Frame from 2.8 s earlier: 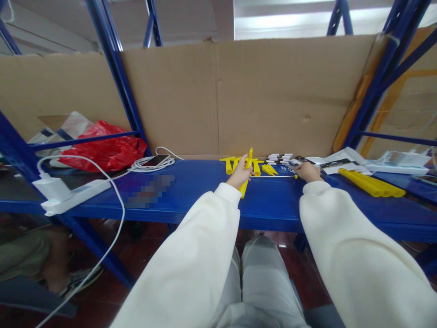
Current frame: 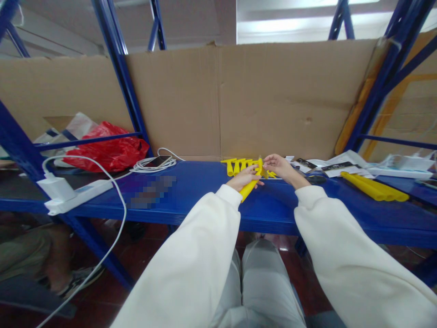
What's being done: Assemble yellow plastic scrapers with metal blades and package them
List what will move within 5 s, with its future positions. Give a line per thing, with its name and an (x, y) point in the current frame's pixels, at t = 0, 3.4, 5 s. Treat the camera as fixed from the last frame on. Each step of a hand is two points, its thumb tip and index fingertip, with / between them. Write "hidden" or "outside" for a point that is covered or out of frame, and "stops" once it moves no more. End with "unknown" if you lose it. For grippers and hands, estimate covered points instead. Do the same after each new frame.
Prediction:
black and yellow screwdriver: (281, 179) (302, 164) (302, 163)
left hand: (262, 177)/(260, 162) (249, 172)/(246, 161) (254, 172)/(251, 161)
right hand: (259, 166)/(266, 161) (338, 149)/(334, 161) (335, 155)/(334, 161)

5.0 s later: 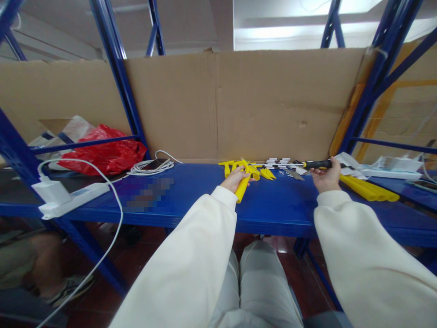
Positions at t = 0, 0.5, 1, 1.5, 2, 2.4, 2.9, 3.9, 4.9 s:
yellow plastic scraper: (244, 182) (243, 181) (238, 179) (236, 174) stops
black and yellow screwdriver: (297, 165) (294, 161) (289, 160) (284, 159) (281, 158) (283, 160) (279, 158) (281, 160) hidden
left hand: (251, 174)/(248, 163) (248, 174)/(244, 162) (243, 173)/(239, 159) (244, 167)/(237, 154) (242, 166)/(234, 153) (241, 169)/(236, 155) (241, 167)/(232, 154) (241, 166)/(235, 155) (242, 166)/(236, 155)

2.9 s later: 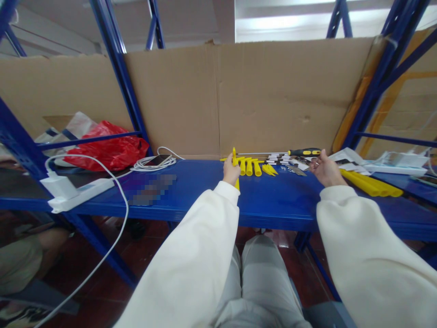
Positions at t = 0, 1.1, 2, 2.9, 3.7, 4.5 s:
right hand: (323, 142)/(321, 153) (319, 153)/(320, 156) unknown

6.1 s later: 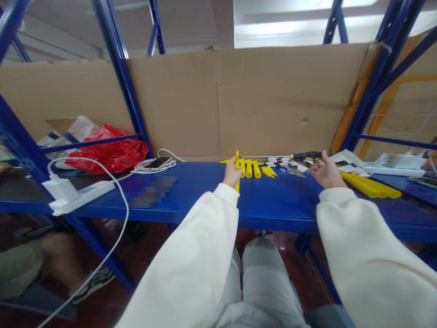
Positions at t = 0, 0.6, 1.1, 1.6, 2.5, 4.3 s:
black and yellow screwdriver: (284, 157) (292, 162) (288, 166) (279, 175) (275, 180) (275, 180)
black and white packaging card: hidden hidden hidden (302, 163) (303, 165) (307, 155)
left hand: (245, 165)/(238, 154) (244, 166)/(239, 154) (243, 174)/(241, 157) (244, 176)/(240, 161) (243, 171)/(239, 158) (237, 167)/(238, 158)
right hand: (321, 150)/(318, 159) (325, 151)/(326, 159) (317, 156)/(321, 160) (302, 169)/(308, 167) (310, 171)/(312, 170) (319, 154)/(316, 154)

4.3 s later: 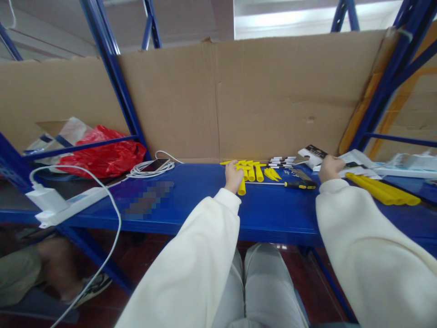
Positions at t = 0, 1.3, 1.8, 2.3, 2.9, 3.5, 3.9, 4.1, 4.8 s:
yellow plastic scraper: (241, 180) (239, 181) (227, 169) (235, 171) (246, 174) (265, 184) (264, 185) (264, 185) (259, 186)
black and white packaging card: (313, 156) (260, 157) (256, 163) (250, 170) (249, 169) (254, 165) (253, 165) (252, 165) (245, 168)
left hand: (238, 170)/(239, 161) (246, 177)/(241, 175) (231, 162)/(229, 162) unknown
right hand: (327, 156)/(323, 155) (263, 156)/(271, 165) (262, 160)/(268, 165) (256, 169)/(260, 172) (256, 167)/(261, 171) (260, 163)/(264, 166) (259, 166)/(264, 168) (259, 166)/(263, 168) (255, 171)/(265, 167)

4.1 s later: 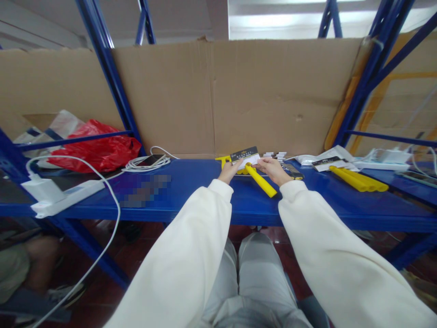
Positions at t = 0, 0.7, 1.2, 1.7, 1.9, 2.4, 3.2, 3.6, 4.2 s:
yellow plastic scraper: (255, 174) (251, 176) (256, 176) (321, 163) (351, 161) (354, 171) stops
black and white packaging card: (245, 158) (238, 160) (238, 164) (290, 152) (329, 149) (334, 156) stops
yellow plastic scraper: hidden hidden hidden (229, 162) (229, 162) (229, 162) (229, 162) (227, 164) (250, 158)
left hand: (245, 158)/(243, 159) (240, 160)/(235, 159) (235, 163)/(231, 157) (232, 163)/(231, 158) (233, 163)/(232, 158) (234, 165)/(234, 159) (231, 176)/(230, 168) (227, 171)/(229, 168) (231, 159)/(234, 156)
right hand: (252, 160)/(256, 161) (248, 164)/(257, 161) (246, 176)/(240, 174) (305, 159)/(294, 159) (337, 159)/(327, 158) (341, 164)/(335, 167) (276, 158)/(272, 158) (276, 167)/(271, 167) (271, 163)/(269, 162)

